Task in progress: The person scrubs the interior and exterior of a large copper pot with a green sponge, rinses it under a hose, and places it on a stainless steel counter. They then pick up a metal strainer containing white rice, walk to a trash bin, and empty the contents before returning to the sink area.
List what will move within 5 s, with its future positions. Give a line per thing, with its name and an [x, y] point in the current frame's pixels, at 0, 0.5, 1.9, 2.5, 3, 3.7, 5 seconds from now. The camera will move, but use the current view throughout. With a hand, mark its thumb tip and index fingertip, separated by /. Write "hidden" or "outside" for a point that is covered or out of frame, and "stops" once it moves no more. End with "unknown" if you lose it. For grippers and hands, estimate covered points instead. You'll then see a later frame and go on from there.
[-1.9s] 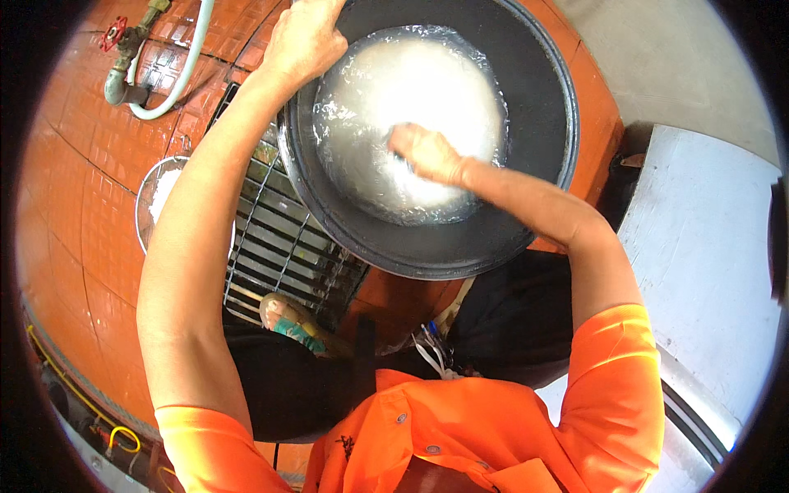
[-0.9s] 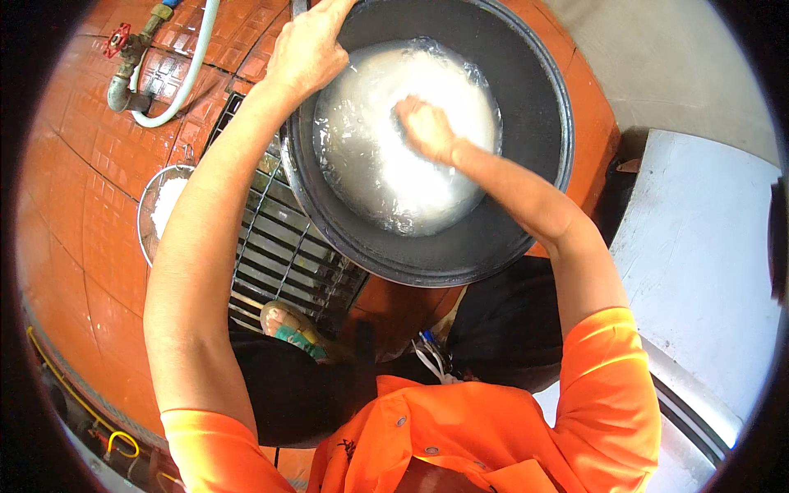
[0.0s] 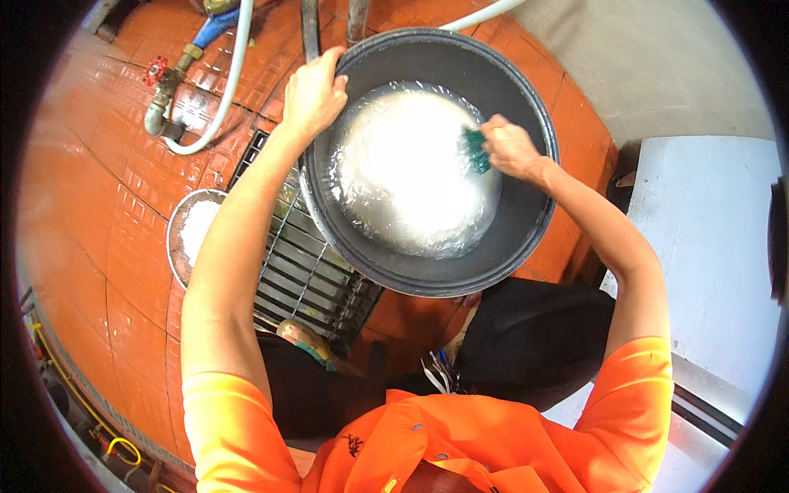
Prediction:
large copper pot with dark interior: [427, 164] [413, 164] [284, 219] [239, 196] [221, 192] [186, 199] [194, 237]
green scouring sponge: [475, 149] [519, 150] [275, 35] [145, 76] [117, 87] [73, 130] [32, 240]
left hand: [342, 77]/[344, 50] [307, 181]/[299, 167] [273, 293]/[279, 282] [280, 273]/[289, 272] [285, 265]/[290, 276] [279, 260]/[287, 269] [281, 267]/[285, 269]
right hand: [492, 147]/[488, 141] [532, 152]/[530, 142] [298, 22]/outside [140, 56]/[132, 47] [107, 67]/[99, 65] [58, 114]/[51, 117] unknown

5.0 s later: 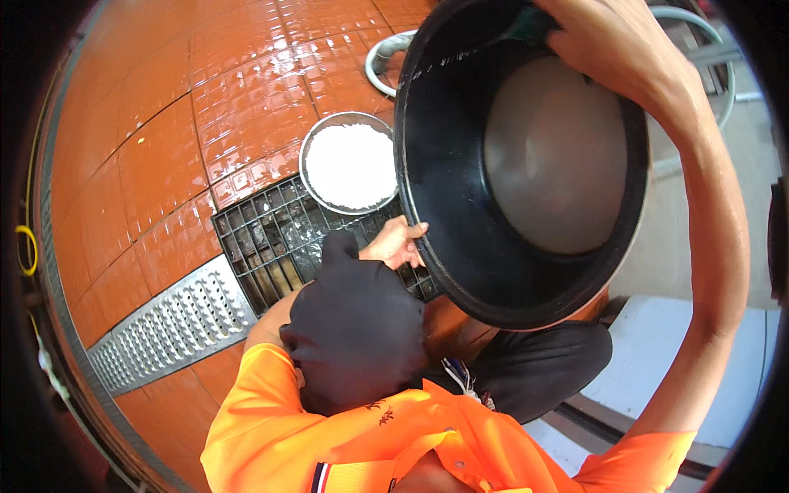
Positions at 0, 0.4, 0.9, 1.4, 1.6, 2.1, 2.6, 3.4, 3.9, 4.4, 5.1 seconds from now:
large copper pot with dark interior: [523, 160] [547, 232] [533, 236] [525, 233] [521, 235] [526, 233] [530, 230] [533, 225] [533, 221] [533, 223] [530, 228]
green scouring sponge: [528, 25] [623, 236] [582, 257] [569, 239] [522, 243] [488, 256] [462, 265] [484, 211] [543, 211] [522, 180] [499, 266]
left hand: [425, 225]/[424, 229] [460, 214]/[456, 212] [470, 210]/[465, 205] [477, 182]/[472, 165] [491, 157]/[490, 137] [495, 161]/[499, 146] stops
right hand: [560, 23]/[552, 5] [632, 241]/[632, 231] [590, 262]/[588, 256] [576, 244]/[575, 236] [530, 251]/[529, 244] [493, 267]/[489, 259] [475, 276]/[470, 267] [484, 222]/[485, 221] [540, 222]/[541, 218] [526, 193]/[525, 187] [501, 274]/[499, 265]

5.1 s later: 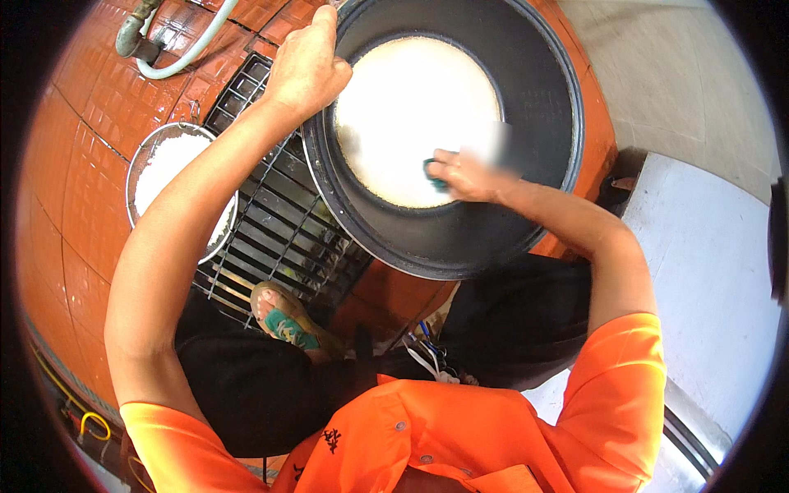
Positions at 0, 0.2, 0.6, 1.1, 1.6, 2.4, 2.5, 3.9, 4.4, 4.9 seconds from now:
green scouring sponge: [435, 174] [415, 197] [361, 177] [404, 97] [485, 79] [405, 49] [399, 60] [391, 67] [423, 34] [374, 96]
right hand: [442, 183]/[434, 174] [431, 211]/[421, 201] [380, 187]/[374, 180] [411, 121]/[401, 113] [485, 96]/[487, 86] [404, 74]/[406, 70] [401, 80]/[403, 77] [399, 83]/[397, 78] [432, 53]/[430, 48] [396, 125]/[388, 113]

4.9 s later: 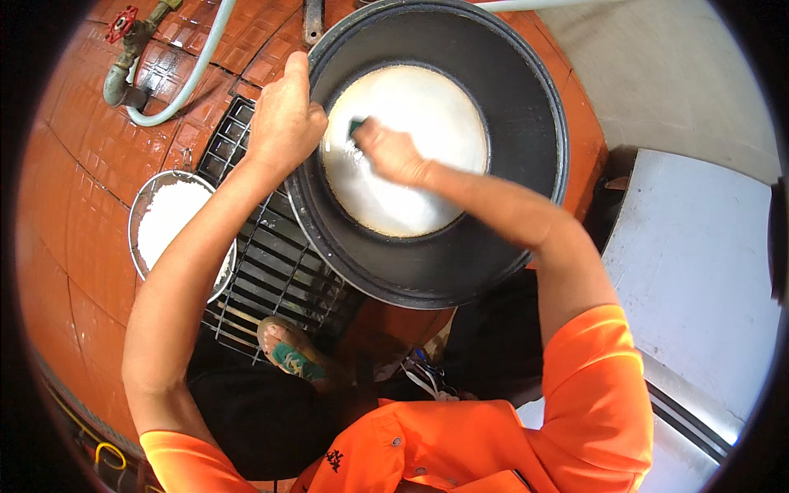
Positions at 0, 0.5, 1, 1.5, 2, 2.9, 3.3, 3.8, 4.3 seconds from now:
green scouring sponge: [356, 129] [431, 167] [334, 105] [371, 215] [321, 137] [344, 97] [320, 139] [381, 202] [359, 189]
left hand: [301, 105]/[299, 80] [302, 101]/[300, 77] [305, 101]/[301, 74] [301, 101]/[297, 77] [320, 76]/[310, 70] [317, 74]/[299, 73] [317, 75]/[298, 76] [319, 75]/[299, 72] [313, 91]/[296, 76]
right hand: [381, 156]/[372, 145] [446, 181]/[436, 170] [350, 124]/[342, 117] [389, 223]/[380, 216] [320, 126]/[320, 129] [354, 116]/[349, 112] [331, 160]/[323, 152] [408, 213]/[400, 203] [381, 198]/[375, 188]

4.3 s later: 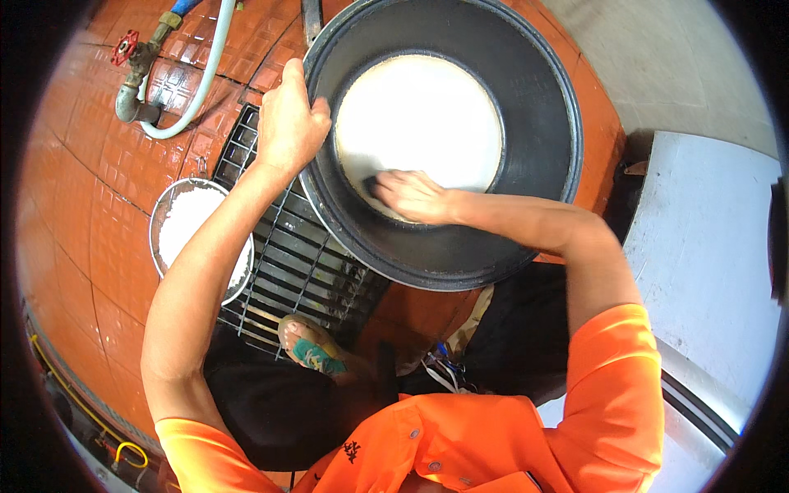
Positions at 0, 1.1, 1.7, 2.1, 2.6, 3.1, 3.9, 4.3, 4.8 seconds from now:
large copper pot with dark interior: [439, 142] [435, 147] [427, 156] [426, 161] [425, 158] [426, 160] [431, 162] [431, 161] [438, 161]
green scouring sponge: [372, 186] [455, 71] [488, 231] [435, 161] [364, 83] [459, 60] [432, 198] [349, 128] [422, 194]
left hand: [315, 93]/[298, 81] [308, 100]/[297, 70] [299, 94]/[298, 66] [299, 95]/[300, 58] [300, 101]/[299, 66] [322, 76]/[307, 68] [300, 97]/[291, 93] [299, 123]/[280, 101] [305, 123]/[294, 81]
right hand: [395, 194]/[388, 185] [468, 92]/[465, 89] [499, 225]/[492, 224] [522, 172]/[517, 168] [374, 107]/[371, 102] [468, 57]/[478, 51] [446, 209]/[432, 200] [371, 144]/[366, 141] [430, 187]/[421, 180]

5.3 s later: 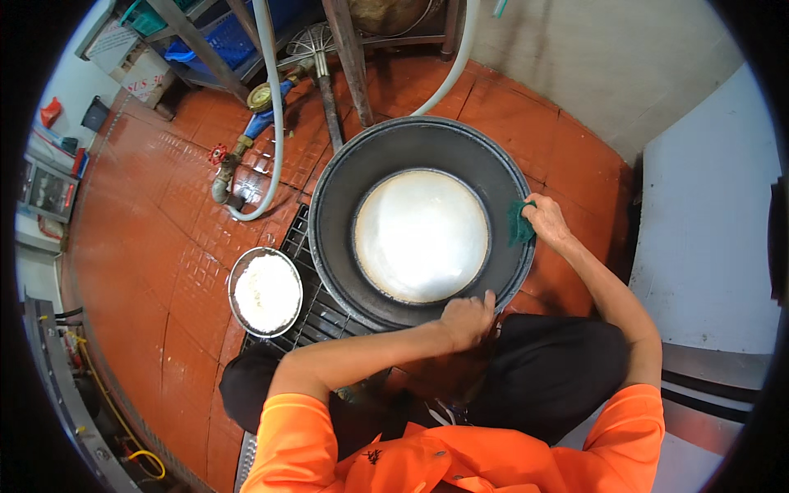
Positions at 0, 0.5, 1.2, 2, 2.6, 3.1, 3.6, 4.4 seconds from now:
large copper pot with dark interior: [422, 226] [420, 184] [354, 179] [318, 214] [334, 209] [341, 206] [337, 208] [329, 210]
green scouring sponge: [520, 222] [522, 98] [416, 145] [295, 181] [359, 95] [329, 100] [331, 79] [262, 201]
left hand: [478, 334]/[481, 301] [420, 182]/[417, 175] [246, 166]/[260, 164] [213, 235]/[238, 236] [223, 229]/[247, 234] stops
right hand: [525, 208]/[523, 208] [537, 93]/[533, 96] [438, 152]/[435, 140] [331, 177]/[320, 170] [367, 110]/[362, 100] [341, 119]/[335, 109] [349, 101]/[340, 92] [293, 212]/[281, 201]

